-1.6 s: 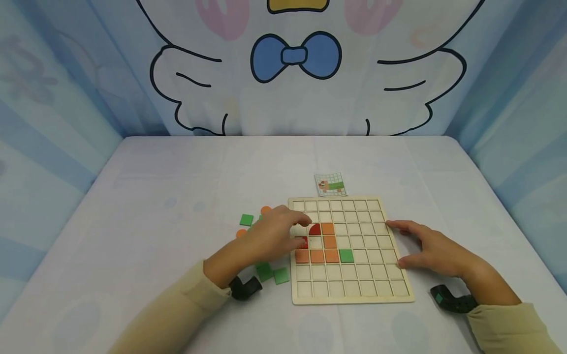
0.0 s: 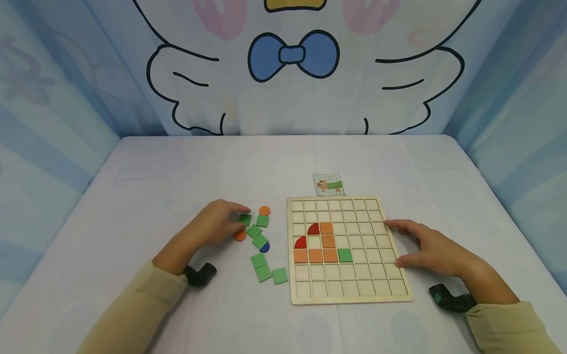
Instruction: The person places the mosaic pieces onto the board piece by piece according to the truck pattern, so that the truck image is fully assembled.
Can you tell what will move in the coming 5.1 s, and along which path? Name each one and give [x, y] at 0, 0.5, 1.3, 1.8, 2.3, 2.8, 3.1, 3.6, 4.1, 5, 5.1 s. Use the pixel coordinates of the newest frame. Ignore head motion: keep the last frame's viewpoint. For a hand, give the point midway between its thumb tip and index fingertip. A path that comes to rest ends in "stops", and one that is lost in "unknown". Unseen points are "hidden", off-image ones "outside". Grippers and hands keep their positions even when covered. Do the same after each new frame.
green square tile: [245, 219] [244, 220] [244, 219] [244, 216] [271, 223] [302, 230] [320, 236] [340, 246] [352, 250] [358, 254] [359, 255]
left hand: [250, 220] [247, 221] [244, 221] [246, 217] [272, 224] [303, 231] [320, 236] [341, 245] [352, 248] [358, 253] [358, 254]

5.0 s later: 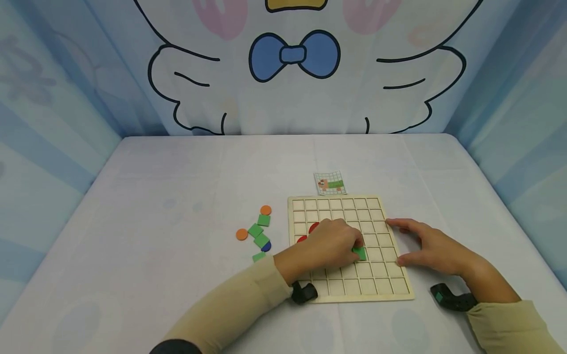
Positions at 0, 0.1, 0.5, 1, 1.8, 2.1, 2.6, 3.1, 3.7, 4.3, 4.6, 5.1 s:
green square tile: [264, 220] [264, 220] [264, 220] [264, 220] [264, 220] [264, 220] [264, 220] [263, 222] [265, 221] [269, 222] [271, 223] [292, 225]
left hand: [359, 252] [359, 253] [363, 257] [345, 240] [299, 229] [284, 228] [266, 223] [265, 221] [266, 220] [271, 221] [274, 223] [295, 225]

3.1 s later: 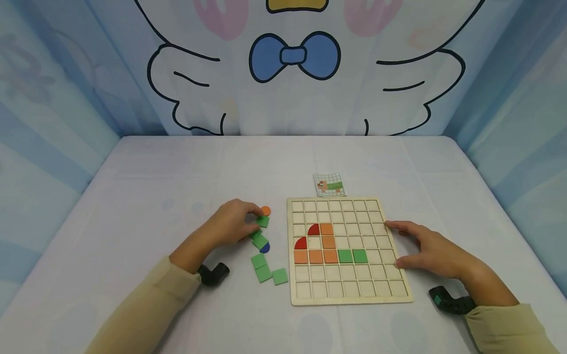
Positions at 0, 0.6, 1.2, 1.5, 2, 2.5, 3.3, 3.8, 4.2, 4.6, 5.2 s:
green square tile: [262, 222] [263, 222] [268, 223] [270, 224] [291, 226] [325, 237] [357, 247] [373, 253] stops
left hand: [264, 222] [265, 221] [270, 222] [273, 224] [294, 226] [327, 237] [359, 247] [372, 253] stops

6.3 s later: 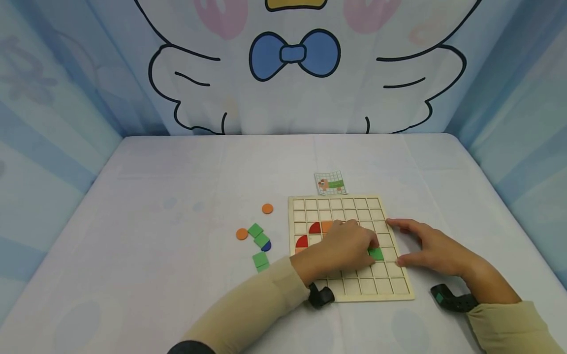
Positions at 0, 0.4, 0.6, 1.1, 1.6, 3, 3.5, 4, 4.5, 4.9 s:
left hand: [375, 254] [366, 243] [356, 237] [327, 228] [300, 226] [261, 230] [258, 228] stops

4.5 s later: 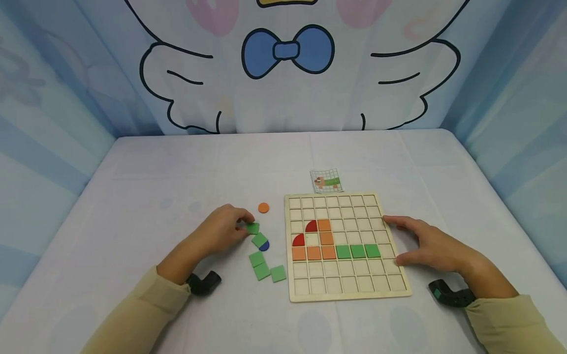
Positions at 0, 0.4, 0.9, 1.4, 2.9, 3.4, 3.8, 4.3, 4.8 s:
green square tile: [252, 228] [252, 226] [279, 221] [321, 228] [385, 245] [386, 248] stops
left hand: [253, 227] [253, 225] [279, 223] [321, 228] [385, 243] [386, 246] stops

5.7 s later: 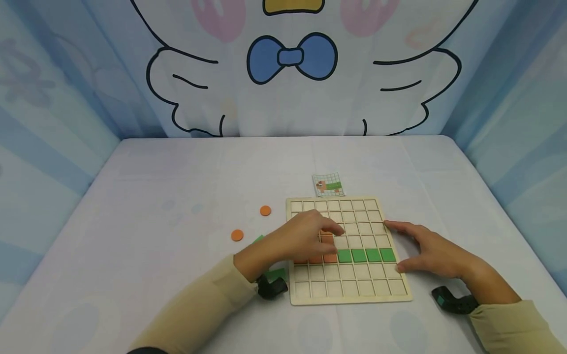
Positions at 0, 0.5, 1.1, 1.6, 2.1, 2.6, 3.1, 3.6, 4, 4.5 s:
green square tile: [260, 239] [260, 239] [260, 239] [262, 242] [261, 240] [260, 239] [262, 235] [270, 233] [285, 231] [313, 231]
left hand: [341, 240] [300, 233] [270, 235] [265, 239] [261, 238] [260, 237] [263, 235] [271, 232] [287, 230] [313, 229]

